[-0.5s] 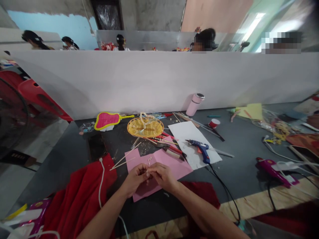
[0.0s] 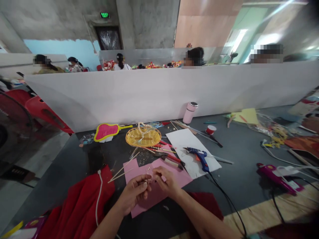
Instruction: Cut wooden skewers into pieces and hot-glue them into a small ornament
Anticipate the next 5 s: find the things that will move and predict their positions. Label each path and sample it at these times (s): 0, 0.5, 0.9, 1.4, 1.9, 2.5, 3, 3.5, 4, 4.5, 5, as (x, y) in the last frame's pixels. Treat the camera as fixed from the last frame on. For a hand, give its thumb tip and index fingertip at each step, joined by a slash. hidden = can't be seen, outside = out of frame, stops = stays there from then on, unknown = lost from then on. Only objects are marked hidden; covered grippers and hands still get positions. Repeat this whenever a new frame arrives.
left hand: (148, 183)/(151, 178) (152, 183)/(156, 173) (148, 182)/(152, 173) (149, 183)/(153, 175) (148, 182)/(152, 174) (151, 185)/(155, 176) (148, 180)/(151, 178) (148, 180)/(149, 178) (146, 179)/(149, 175) (147, 178)/(148, 176) (148, 180)/(146, 179)
right hand: (156, 175)/(152, 173) (159, 171)/(156, 173) (161, 169)/(158, 172) (156, 174)/(154, 177) (159, 171)/(158, 173) (157, 174)/(156, 177) (161, 169)/(162, 176) (158, 172)/(158, 173) (158, 172)/(159, 175) (157, 173)/(155, 174) (158, 174)/(162, 179)

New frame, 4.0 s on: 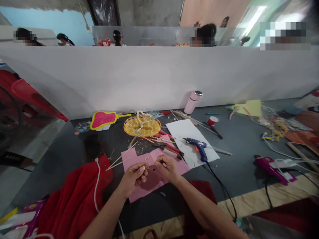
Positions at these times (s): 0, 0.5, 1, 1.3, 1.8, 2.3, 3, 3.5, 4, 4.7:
left hand: (144, 169)/(147, 165) (145, 168)/(146, 166) (146, 170)/(144, 169) (146, 171)/(144, 170) (148, 172)/(147, 172) (147, 172)/(147, 175) (147, 171)/(149, 170) (149, 173)/(148, 175) stops
right hand: (157, 162)/(157, 165) (155, 163)/(153, 164) (156, 164)/(160, 168) (151, 174)/(147, 165) (148, 173)/(144, 168) (147, 173)/(143, 170) (149, 174)/(143, 166) (150, 173)/(146, 171) (153, 170)/(150, 170) (152, 171)/(149, 170)

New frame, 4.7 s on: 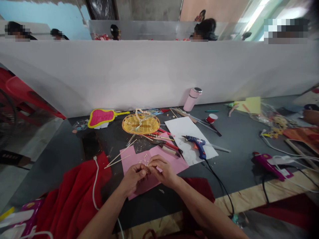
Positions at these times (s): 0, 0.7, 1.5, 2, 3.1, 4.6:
left hand: (147, 171)/(147, 173) (148, 171)/(146, 173) (145, 168)/(146, 166) (145, 167)/(146, 168) stops

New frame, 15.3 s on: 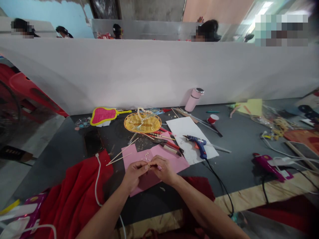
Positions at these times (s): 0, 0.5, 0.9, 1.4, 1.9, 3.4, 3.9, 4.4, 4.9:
small ornament of wooden skewer pieces: (149, 166) (148, 167) (148, 168) (148, 168) (148, 167) (148, 165) (134, 128) hidden hidden
left hand: (149, 167)/(150, 168) (148, 166)/(147, 171) (148, 167)/(148, 172) (148, 167)/(147, 171) (148, 166)/(146, 171) (150, 166)/(150, 165) (134, 128)/(134, 128) (133, 118)/(132, 120) (134, 119)/(132, 121)

